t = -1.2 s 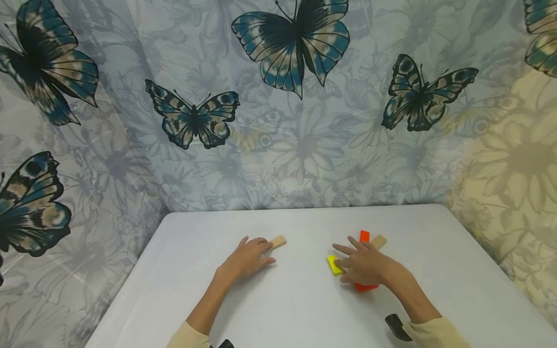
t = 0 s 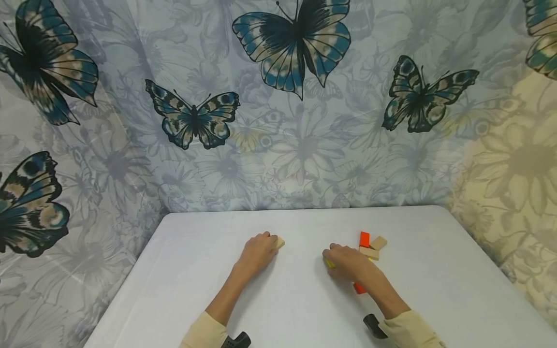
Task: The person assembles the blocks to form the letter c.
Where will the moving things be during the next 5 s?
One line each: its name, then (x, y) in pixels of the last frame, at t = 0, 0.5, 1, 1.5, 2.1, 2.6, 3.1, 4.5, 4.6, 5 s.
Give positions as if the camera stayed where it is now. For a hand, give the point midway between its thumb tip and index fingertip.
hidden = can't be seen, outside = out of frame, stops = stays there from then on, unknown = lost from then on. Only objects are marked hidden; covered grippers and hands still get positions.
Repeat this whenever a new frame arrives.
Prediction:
long wooden block: (278, 244) (274, 244) (270, 249) (273, 254) (274, 261) (274, 266) stops
yellow block: (330, 262) (328, 252) (315, 242) (294, 239) (282, 244) stops
left hand: (284, 248) (274, 252) (271, 258) (276, 261) (279, 264) (282, 263) (284, 263) (283, 263) (283, 263) (284, 258)
right hand: (337, 269) (334, 252) (322, 243) (303, 242) (289, 244) (291, 245) stops

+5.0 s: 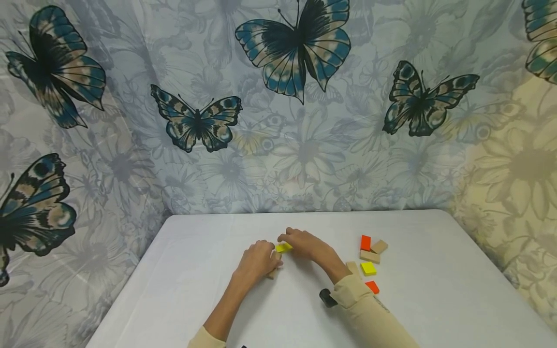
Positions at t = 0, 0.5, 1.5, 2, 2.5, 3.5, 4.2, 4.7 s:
short wooden block: (379, 246) (379, 246) (379, 246) (379, 246) (382, 249) (388, 255) (390, 246) (386, 240)
right hand: (295, 247) (303, 243) (359, 233) (382, 240) unknown

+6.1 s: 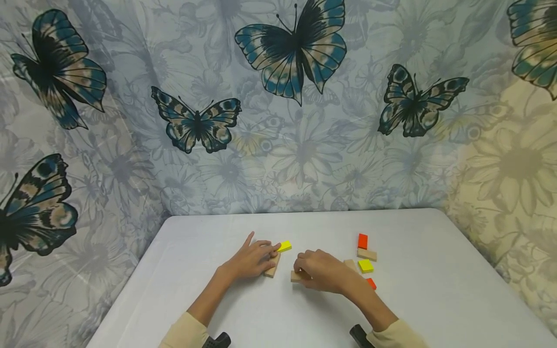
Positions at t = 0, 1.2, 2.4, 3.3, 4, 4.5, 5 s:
short wooden block: (298, 276) (270, 285) stops
short wooden block: (351, 266) (351, 266) (351, 266) (351, 266) (351, 266) (340, 264) (340, 261)
right hand: (307, 279) (287, 296) (288, 292) (326, 254) (350, 257) (348, 270) (350, 268)

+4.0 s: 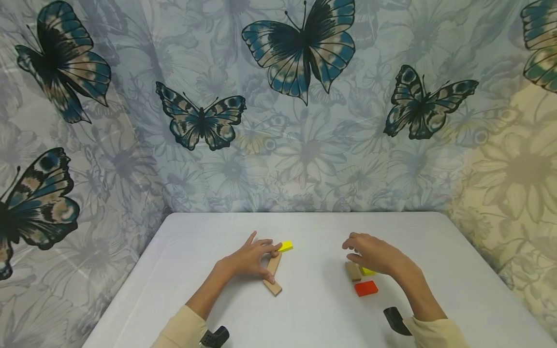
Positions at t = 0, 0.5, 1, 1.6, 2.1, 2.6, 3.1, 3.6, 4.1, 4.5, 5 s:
short wooden block: (353, 272) (343, 266) (342, 263) (334, 251) (317, 242) (301, 243) stops
right hand: (353, 260) (351, 273) (352, 270) (343, 252) (327, 243) (311, 243) (307, 246) (308, 246) (308, 243) (313, 243) (332, 243)

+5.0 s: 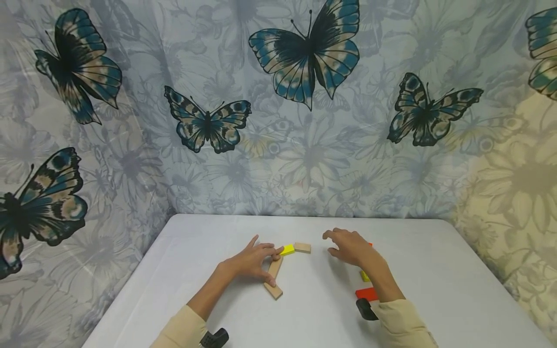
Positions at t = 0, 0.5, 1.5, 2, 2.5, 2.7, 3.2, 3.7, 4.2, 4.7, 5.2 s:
red block: (370, 246) (365, 245) (358, 244) (355, 243) (341, 254) (333, 263) (313, 286) (295, 300) (289, 301) stops
right hand: (334, 248) (366, 247) (365, 248) (358, 245) (344, 256) (336, 267) (314, 291) (294, 300) (287, 298) stops

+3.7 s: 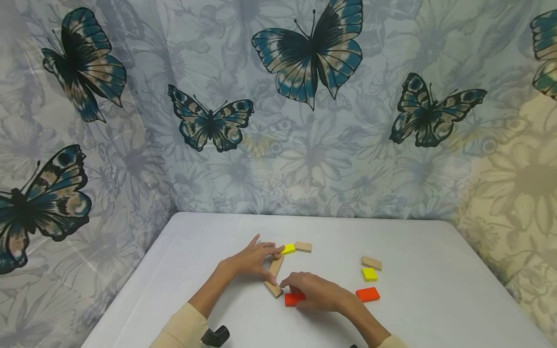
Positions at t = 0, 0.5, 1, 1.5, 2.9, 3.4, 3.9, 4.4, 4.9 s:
red block: (368, 295) (368, 295) (368, 295) (368, 295) (364, 294) (358, 289) (352, 282) (338, 262) (330, 251)
right hand: (295, 299) (288, 297) (286, 297) (288, 298) (367, 294) (363, 293) (357, 285) (344, 263) (337, 254)

